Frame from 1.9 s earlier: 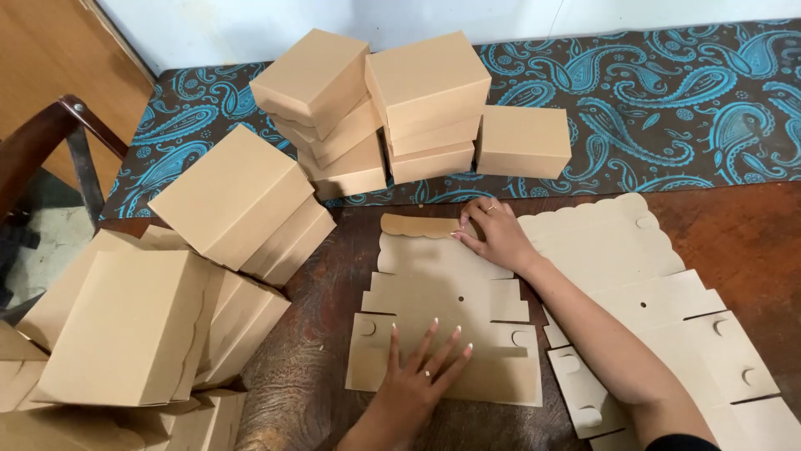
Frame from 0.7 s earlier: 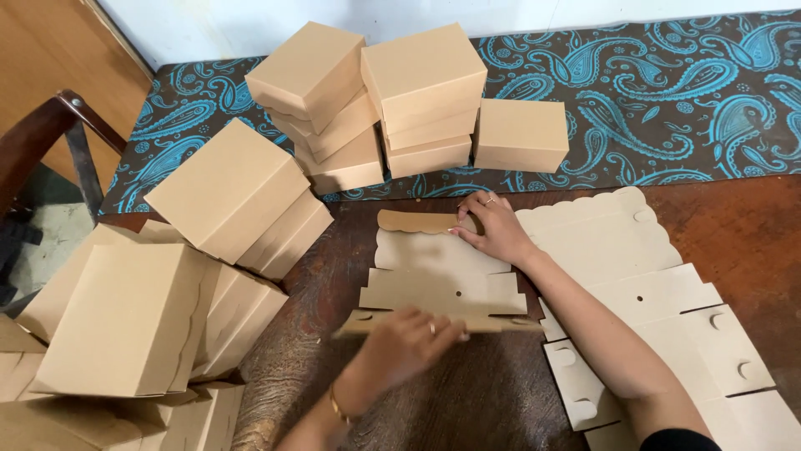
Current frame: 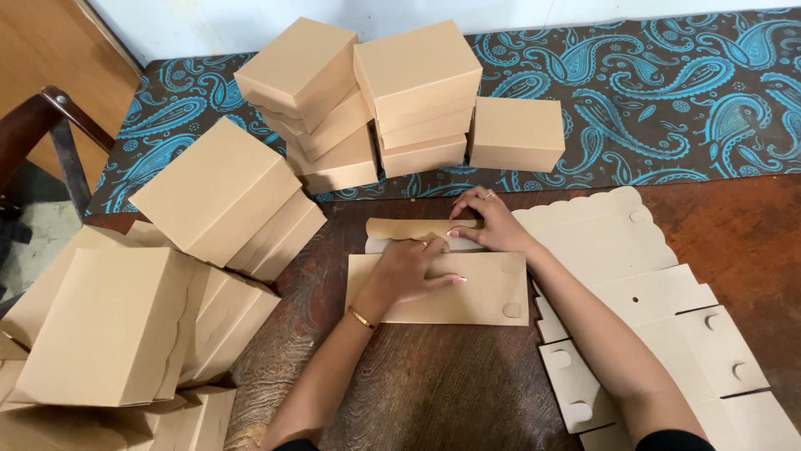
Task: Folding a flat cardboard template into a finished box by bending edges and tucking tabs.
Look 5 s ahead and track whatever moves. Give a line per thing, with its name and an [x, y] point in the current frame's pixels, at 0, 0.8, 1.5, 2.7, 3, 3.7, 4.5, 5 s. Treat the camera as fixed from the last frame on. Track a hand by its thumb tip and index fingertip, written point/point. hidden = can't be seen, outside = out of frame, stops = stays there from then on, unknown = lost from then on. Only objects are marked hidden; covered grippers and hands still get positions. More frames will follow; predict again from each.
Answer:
brown cardboard box template: [438, 281] [441, 280] [443, 284] [443, 282] [443, 283] [443, 281] [445, 298] [443, 299]
left hand: [459, 283]/[444, 252] [460, 279]/[444, 253] [463, 284]/[442, 259] [463, 282]/[442, 257] [462, 282]/[442, 258] [462, 283]/[442, 256] [463, 346]/[470, 342] [467, 395]/[490, 344]
right hand: [451, 235]/[454, 217] [457, 233]/[470, 215] [453, 236]/[472, 220] [451, 235]/[470, 221] [453, 244]/[469, 221] [454, 246]/[467, 220] [453, 240]/[469, 220] [453, 234]/[468, 212]

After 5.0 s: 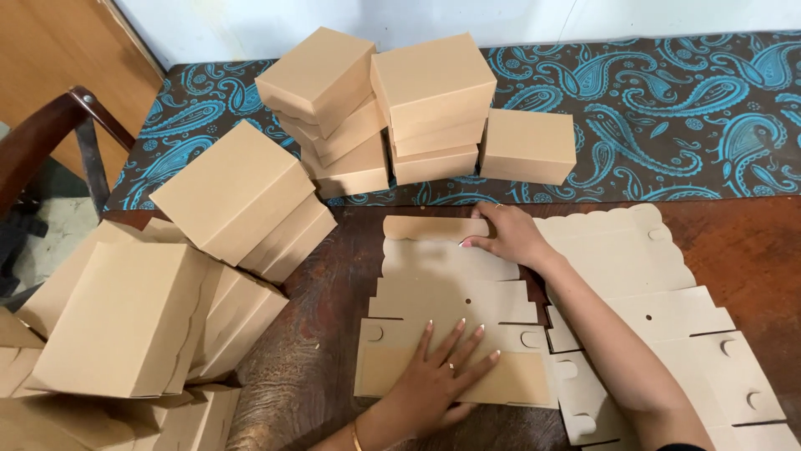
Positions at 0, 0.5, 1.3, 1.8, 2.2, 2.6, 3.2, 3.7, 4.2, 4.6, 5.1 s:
brown cardboard box template: [451, 307] [452, 312] [450, 326] [451, 327] [450, 305] stops
left hand: [472, 405]/[498, 354] [478, 403]/[495, 351] [479, 401]/[482, 361] [479, 402]/[488, 355] [481, 400]/[494, 349] stops
right hand: [463, 243]/[479, 221] [481, 261]/[487, 259] [446, 323]/[426, 286] [459, 313]/[424, 283] [478, 257]/[472, 210] [469, 219]/[477, 213] stops

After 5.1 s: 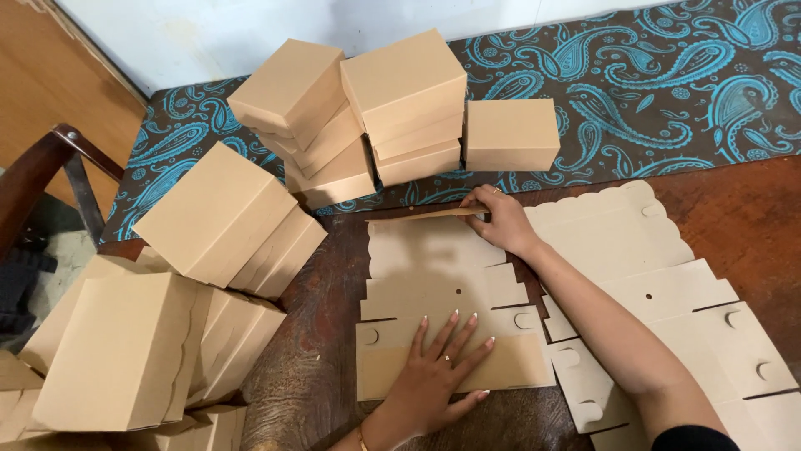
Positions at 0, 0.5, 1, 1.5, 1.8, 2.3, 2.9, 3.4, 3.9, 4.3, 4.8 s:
brown cardboard box template: [444, 299] [445, 299] [444, 299] [445, 299] [444, 299] [446, 299] [446, 299] [446, 287] [448, 283] [400, 263] [396, 249]
left hand: [486, 392]/[493, 340] [487, 393]/[494, 340] [487, 393]/[494, 339] [486, 393]/[492, 341] [486, 392]/[491, 341] [488, 392]/[495, 340] [488, 392]/[493, 340] [475, 319]/[464, 269] [474, 232]/[469, 187] [442, 221]/[428, 203] [435, 214]/[429, 200]
right hand: [461, 215]/[465, 208] [463, 215]/[465, 208] [462, 215]/[465, 208] [462, 216]/[465, 208] [463, 216]/[466, 208] [461, 217]/[463, 208] [461, 217]/[463, 208] [473, 199]/[471, 183] [491, 202]/[489, 176] [463, 219]/[471, 217] [478, 210]/[488, 217]

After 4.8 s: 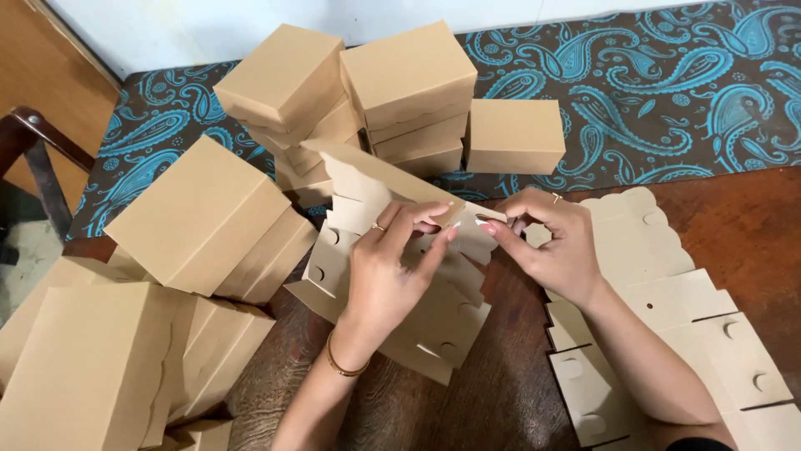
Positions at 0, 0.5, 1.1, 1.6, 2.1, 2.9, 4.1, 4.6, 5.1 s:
brown cardboard box template: [403, 263] [421, 282] [425, 287] [420, 289] [417, 287] [416, 286] [476, 247] [475, 265] [479, 328]
left hand: [448, 227]/[444, 212] [460, 233]/[464, 223] [465, 242]/[478, 221] [462, 257]/[456, 249] [465, 266]/[462, 261] [468, 265]/[460, 254] [439, 263]/[449, 235] [419, 250]/[413, 199] [437, 277]/[479, 223]
right hand: [491, 221]/[502, 229] [486, 234]/[502, 239] [497, 239]/[515, 244] [497, 251]/[509, 259] [499, 260]/[516, 269] [501, 260]/[508, 270] [569, 193]/[580, 150] [615, 191]/[598, 148] [529, 310]/[543, 215]

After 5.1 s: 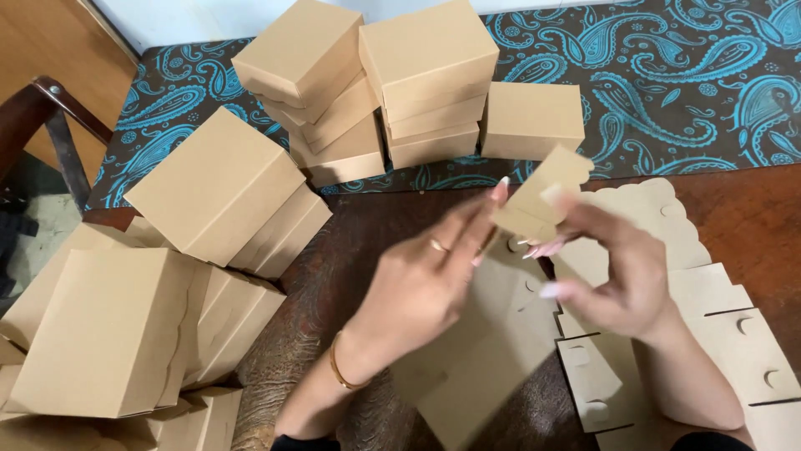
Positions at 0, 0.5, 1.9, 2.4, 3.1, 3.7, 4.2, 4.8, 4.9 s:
brown cardboard box template: [491, 307] [511, 313] [512, 315] [508, 314] [521, 320] [521, 317] [518, 318] [525, 321] [526, 321]
left hand: [450, 256]/[497, 200] [499, 284]/[514, 231] [513, 290]/[476, 306] [506, 282]/[467, 315] [524, 323]/[487, 331] [526, 325]/[502, 327] [527, 332]/[503, 327] [539, 350]/[523, 328] [529, 340]/[526, 329]
right hand: [541, 292]/[560, 196] [568, 249]/[609, 221] [540, 299]/[546, 307] [528, 298]/[550, 312] [544, 329]/[534, 325] [538, 319]/[535, 323] [533, 325]/[538, 327] [567, 327]/[551, 323] [566, 324]/[553, 330]

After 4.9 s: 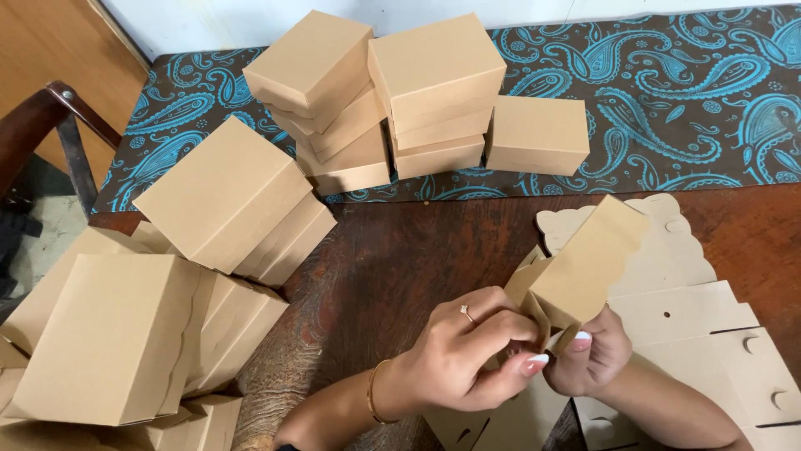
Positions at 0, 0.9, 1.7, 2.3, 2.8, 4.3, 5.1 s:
brown cardboard box template: [532, 333] [528, 331] [523, 327] [519, 326] [512, 324] [420, 191] [478, 217]
left hand: [536, 353]/[533, 341] [526, 334]/[508, 325] [547, 322]/[507, 332] [542, 325]/[526, 309] [523, 294]/[485, 311] [359, 206]/[350, 227] [365, 231]/[350, 174]
right hand: [572, 338]/[559, 343] [550, 319]/[545, 307] [546, 316]/[547, 301] [554, 295]/[555, 292] [529, 298]/[524, 281] [550, 210]/[601, 129] [586, 218]/[579, 234]

